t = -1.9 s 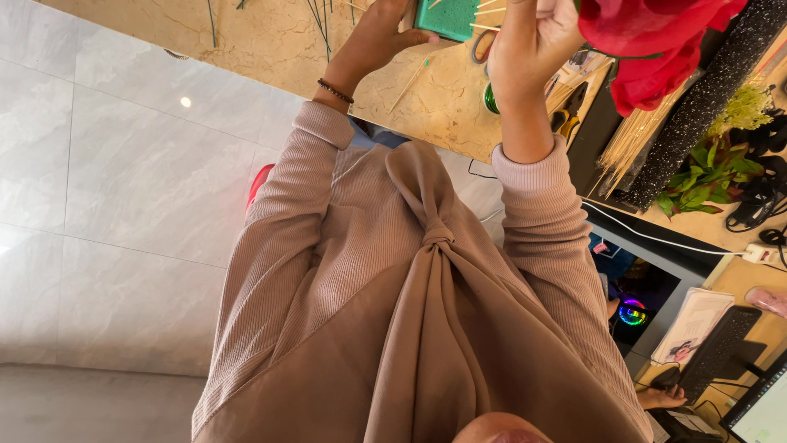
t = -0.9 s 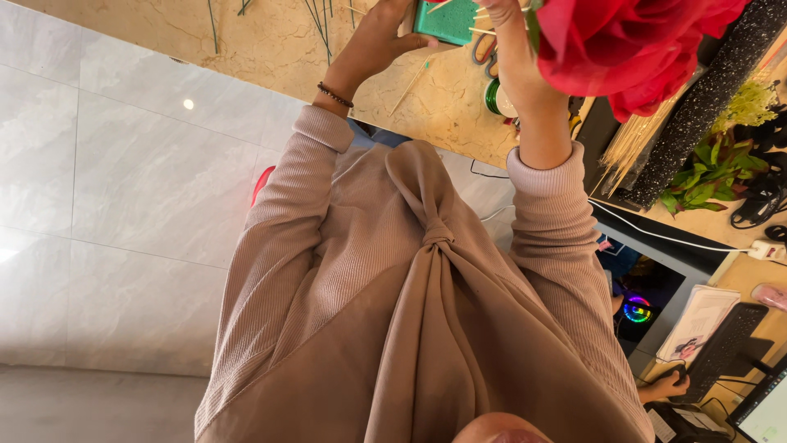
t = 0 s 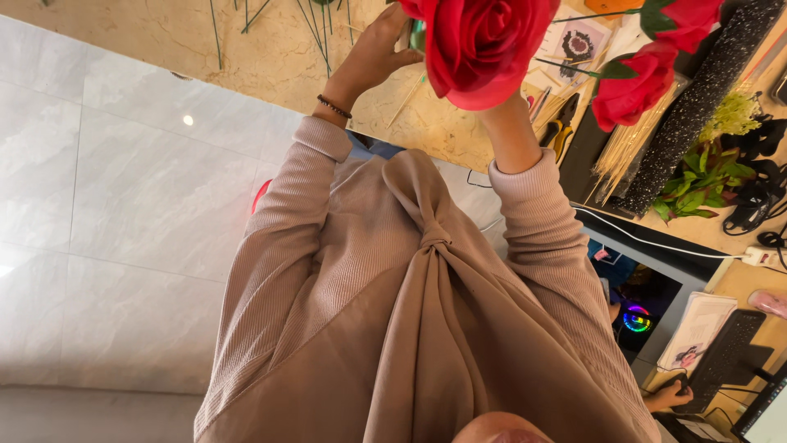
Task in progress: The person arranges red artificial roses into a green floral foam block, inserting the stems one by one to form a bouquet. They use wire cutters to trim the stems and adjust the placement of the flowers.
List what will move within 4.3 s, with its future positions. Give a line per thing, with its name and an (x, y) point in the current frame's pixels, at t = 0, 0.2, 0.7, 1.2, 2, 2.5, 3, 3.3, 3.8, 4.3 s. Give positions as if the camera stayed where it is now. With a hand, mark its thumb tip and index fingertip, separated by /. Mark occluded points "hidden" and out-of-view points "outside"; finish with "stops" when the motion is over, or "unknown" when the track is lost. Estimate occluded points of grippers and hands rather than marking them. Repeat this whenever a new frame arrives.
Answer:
green foam block with rose arrangement: (419, 36) (424, 39) (427, 35) (433, 34) (443, 36) (451, 49) (457, 40) (452, 45) (452, 52) (454, 51)
red artificial rose on a skewer stem: (483, 43) (443, 32) (447, 20) (474, 26) (469, 83) (472, 99) (454, 82) (475, 68) (469, 65) (464, 61)
left hand: (441, 59)/(445, 3) (442, 49)/(445, 16) (443, 61)/(447, 9) (438, 61)/outside (437, 60)/(441, 18) (468, 3)/outside (462, 5)/outside outside (458, 2)/outside outside
right hand: (465, 20)/(470, 31) (435, 27)/(451, 25) (424, 30)/(433, 39) outside (490, 53)/(455, 20) (490, 89)/(467, 51) (520, 52)/(487, 7) (502, 54)/(477, 25) (480, 64)/(474, 25) (489, 34)/(478, 6)

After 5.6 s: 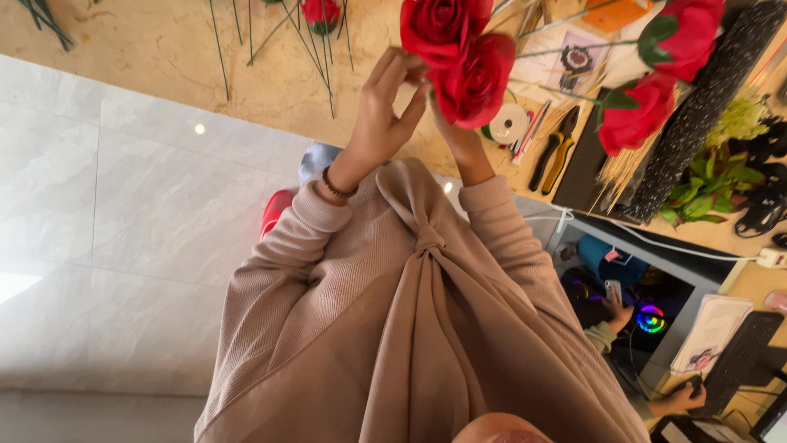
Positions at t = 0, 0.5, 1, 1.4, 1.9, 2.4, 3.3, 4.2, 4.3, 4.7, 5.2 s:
green foam block with rose arrangement: (445, 86) (440, 76) (437, 68) (434, 71) (434, 68) (435, 69) (445, 61) (441, 59) (439, 57) (439, 26) (447, 28)
red artificial rose on a skewer stem: (473, 80) (428, 76) (359, 66) (425, 73) (425, 78) (424, 78) (401, 74) (376, 68) (372, 71) (369, 1) (402, 23)
left hand: (425, 90)/(431, 75) (423, 78)/(417, 76) (404, 76)/(405, 66) (427, 77)/(417, 75) (415, 79)/(412, 82) (418, 82)/(416, 74) (422, 101)/(427, 42) (426, 84)/(406, 32) (429, 86)/(408, 32) (442, 46)/(423, 4) outside
right hand: (432, 65)/(436, 62) (432, 67)/(440, 41) (421, 69)/(423, 66) (417, 56)/(425, 47) (412, 52)/(423, 37) (415, 58)/(421, 46) (418, 66)/(424, 48) (520, 135)/(515, 133) (527, 136)/(520, 134) (481, 122)/(474, 117) (482, 78)/(483, 82)

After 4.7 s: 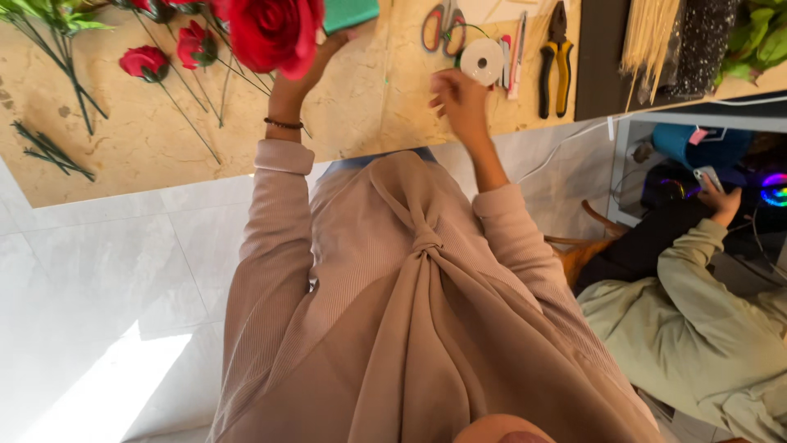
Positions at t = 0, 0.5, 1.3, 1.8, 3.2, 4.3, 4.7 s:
green foam block with rose arrangement: (348, 12) (362, 9) (365, 11) (368, 25) (367, 43) stops
red artificial rose on a skewer stem: (271, 27) (312, 29) (407, 63) (652, 139) (603, 90) (233, 75) (252, 83)
yellow and black wire cutters: (556, 62) (556, 62) (556, 62) (556, 62) (556, 62) (570, 81) (512, 90)
left hand: (359, 31)/outside outside (353, 46)/(333, 1) (350, 41)/(337, 35) (371, 59)/(360, 64) (398, 45)/(414, 42) (423, 56)/(438, 53)
right hand: (438, 82)/(429, 80) (414, 41)/(416, 44) (376, 103)/(370, 104) (393, 76)/(399, 79) (575, 99)/(575, 109) (551, 105)/(559, 108) (517, 146)/(499, 101)

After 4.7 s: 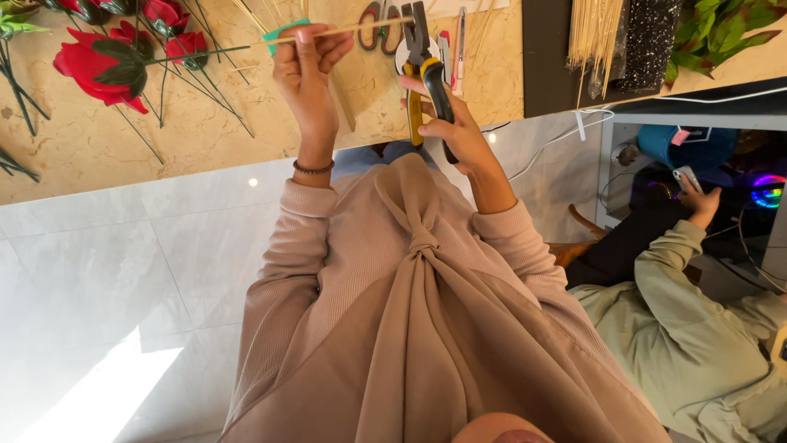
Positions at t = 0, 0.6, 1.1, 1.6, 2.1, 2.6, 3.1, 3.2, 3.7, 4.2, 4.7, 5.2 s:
green foam block with rose arrangement: (288, 36) (288, 36) (288, 36) (288, 36) (288, 36) (288, 36) (288, 36) (288, 36) (293, 35) (268, 20) (249, 28) (249, 29)
red artificial rose on a skewer stem: (105, 65) (122, 148) (146, 181) (150, 75) (414, 14) outside outside outside outside outside outside outside
yellow and black wire cutters: (427, 80) (411, 81) (409, 81) (435, 85) (477, 65) stops
left hand: (305, 41)/(325, 39) (367, 29)/(396, 12) (374, 34)/(398, 19) (380, 13)/(400, 1) (374, 69)/(378, 69) (308, 79)/(286, 15) outside outside (272, 39)/(262, 28) (267, 42)/(240, 5) (244, 59)/outside (245, 59)/outside
right hand: (423, 136)/(401, 89) (413, 132)/(399, 120) (409, 121)/(411, 110) (422, 104)/(429, 120) (451, 74)/(461, 54) (321, 74)/(320, 80) (310, 109)/(314, 117) (308, 103)/(309, 110) (347, 53)/(351, 64) (329, 63)/(328, 69) outside/(171, 13) (166, 2)/(165, 14)

